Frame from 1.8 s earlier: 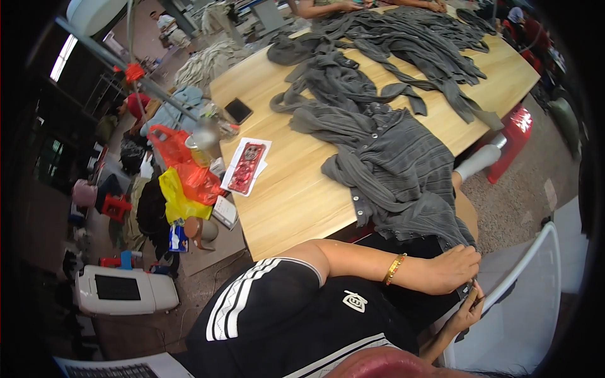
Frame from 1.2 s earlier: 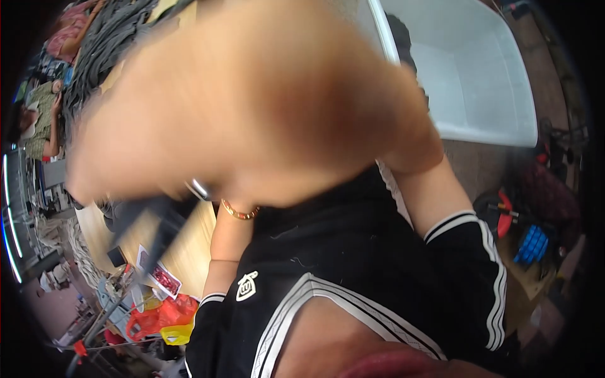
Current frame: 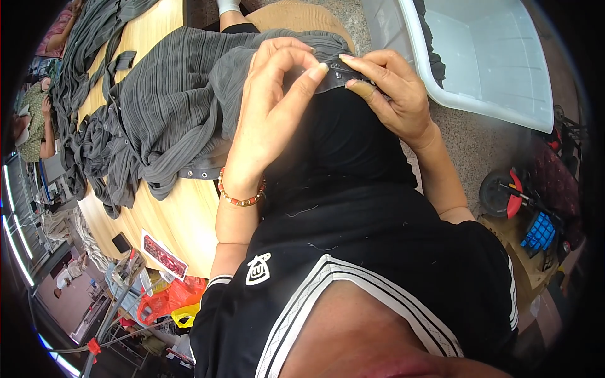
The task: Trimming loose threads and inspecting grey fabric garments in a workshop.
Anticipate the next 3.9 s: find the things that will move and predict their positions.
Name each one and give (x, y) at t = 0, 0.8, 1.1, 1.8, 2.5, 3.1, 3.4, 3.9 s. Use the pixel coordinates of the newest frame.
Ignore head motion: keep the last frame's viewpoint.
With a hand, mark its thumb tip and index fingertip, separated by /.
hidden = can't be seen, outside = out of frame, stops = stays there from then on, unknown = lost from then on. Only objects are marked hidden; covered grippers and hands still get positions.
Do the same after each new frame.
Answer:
grey ribbed garment with metal hooks: (203, 90) (199, 92) (194, 96) (198, 93) (180, 105) (196, 104) stops
black thread snips: (364, 77) (358, 75) (342, 72) (379, 45) (371, 63) (371, 63) (369, 64) (343, 61)
left hand: (318, 72)/(314, 72) (300, 69)/(301, 66) (299, 66)/(300, 64) (289, 94)/(273, 77) (240, 94)/(239, 81) (295, 72)/(292, 65) (285, 70)/(283, 66) (294, 69)/(298, 65)
right hand: (349, 87)/(345, 58) (350, 83)/(345, 57) (341, 83)/(328, 59) (373, 56)/(366, 31) (354, 78)/(347, 50) (354, 79)/(348, 49) (353, 78)/(344, 48) (342, 72)/(325, 51)

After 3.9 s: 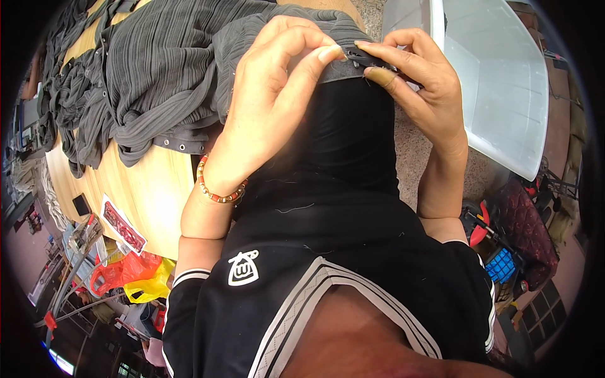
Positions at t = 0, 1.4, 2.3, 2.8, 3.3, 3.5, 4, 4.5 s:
grey ribbed garment with metal hooks: (200, 59) (206, 63) (216, 61) (216, 59) (217, 56) (221, 56) stops
black thread snips: (376, 63) (397, 110) (412, 103) (404, 90) (392, 89) (403, 90) (401, 95) (388, 97)
left hand: (326, 54)/(329, 51) (303, 89)/(310, 66) (352, 83)/(346, 77) (351, 83)/(345, 80) (355, 91)/(349, 88) (353, 101)/(349, 98) (354, 107)/(350, 104) (355, 107)/(352, 102)
right hand: (370, 73)/(362, 46) (378, 108)/(383, 98) (384, 106)/(389, 82) (386, 99)/(384, 67) (384, 97)/(377, 68) (392, 99)/(388, 72) (389, 104)/(387, 74) (384, 107)/(378, 81)

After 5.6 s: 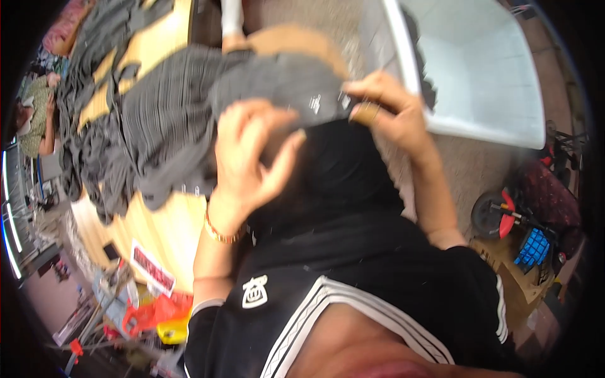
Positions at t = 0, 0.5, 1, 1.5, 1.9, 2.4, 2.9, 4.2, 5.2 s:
grey ribbed garment with metal hooks: (200, 109) (192, 121) (189, 127) (187, 131) (204, 139) (212, 130) (215, 132) (204, 127) (198, 151)
black thread snips: (371, 102) (361, 96) (365, 97) (369, 99) (380, 94) (372, 106) (365, 112) (371, 114) (374, 111)
left hand: (294, 138)/(288, 119) (338, 112)/(337, 95) (331, 114)/(332, 107) (333, 112)/(328, 112) (312, 110)/(308, 93) (331, 99)/(328, 97) (320, 99)/(314, 97) (286, 129)/(276, 113) (297, 122)/(295, 113)
right hand: (352, 117)/(346, 91) (364, 90)/(349, 79) (367, 88)/(358, 78) (367, 93)/(358, 80) (370, 101)/(371, 73) (353, 114)/(352, 86) (346, 119)/(340, 93) (352, 120)/(345, 92) (354, 121)/(353, 93)

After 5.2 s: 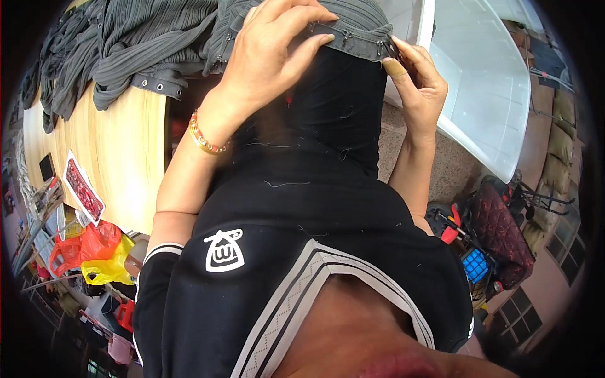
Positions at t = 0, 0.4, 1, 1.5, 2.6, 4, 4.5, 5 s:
grey ribbed garment with metal hooks: (194, 24) (191, 28) (191, 28) (189, 29) (208, 14) (239, 0) (244, 1) (251, 0)
black thread snips: (405, 62) (409, 62) (386, 52) (382, 40) (435, 36) (412, 70) (402, 68) (400, 67)
left hand: (329, 31)/(337, 18) (321, 27)/(328, 19) (318, 33)/(323, 22) (310, 25)/(310, 18) (336, 37)/(333, 20) (360, 46)/(372, 33) (371, 52)/(377, 48) (364, 56)/(374, 52)
right hand: (380, 62)/(390, 38) (385, 56)/(398, 31) (366, 56)/(362, 26) (376, 46)/(372, 16) (411, 36)/(420, 11) (395, 70)/(403, 46) (388, 75)/(400, 51) (391, 74)/(403, 49)

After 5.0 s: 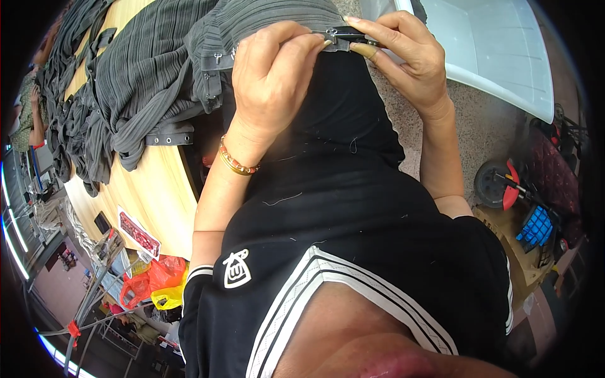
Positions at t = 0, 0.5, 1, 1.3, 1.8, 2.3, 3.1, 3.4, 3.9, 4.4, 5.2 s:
grey ribbed garment with metal hooks: (183, 57) (182, 58) (181, 61) (180, 60) (163, 64) (160, 65) (164, 52) (163, 45) (160, 47) (162, 49) (161, 38)
black thread snips: (359, 37) (353, 36) (352, 37) (374, 26) (386, 6) outside outside outside outside outside outside
left hand: (317, 45)/(318, 37) (318, 47)/(318, 40) (318, 50)/(317, 43) (311, 56)/(314, 40) outside/(292, 4) (278, 0)/(289, 3) outside outside outside outside outside
right hand: (357, 48)/(346, 17) (351, 48)/(338, 19) (349, 47)/(338, 19) (365, 32)/(356, 9) (378, 25)/outside outside outside outside outside outside outside

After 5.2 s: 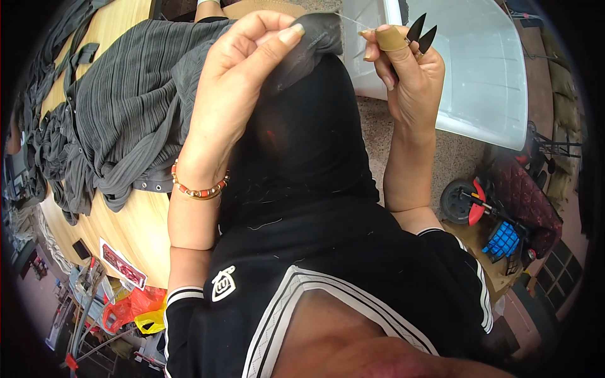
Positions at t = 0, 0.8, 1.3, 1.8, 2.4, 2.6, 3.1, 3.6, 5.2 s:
grey ribbed garment with metal hooks: (159, 94) (162, 95) (157, 114) (152, 121) (154, 116) (160, 107) (158, 112) (154, 118) (145, 130)
black thread snips: (416, 44) (363, 45) (357, 62) (344, 66) (339, 64) (334, 63) (351, 61) (338, 65) (339, 37)
left hand: (295, 33)/(307, 27) (306, 33)/(317, 26) (278, 48)/(320, 23) (279, 45)/(315, 20) (273, 46)/(308, 18) (284, 25)/(304, 13) (273, 43)/(302, 18) (273, 48)/(307, 22) (208, 64)/(246, 13)
right hand: (386, 32)/(366, 26) (344, 59)/(351, 25) (335, 73)/(340, 38) (329, 77)/(330, 42) (327, 74)/(328, 43) (328, 73)/(326, 44) (333, 70)/(338, 41) (330, 72)/(327, 49) (304, 38)/(301, 17)

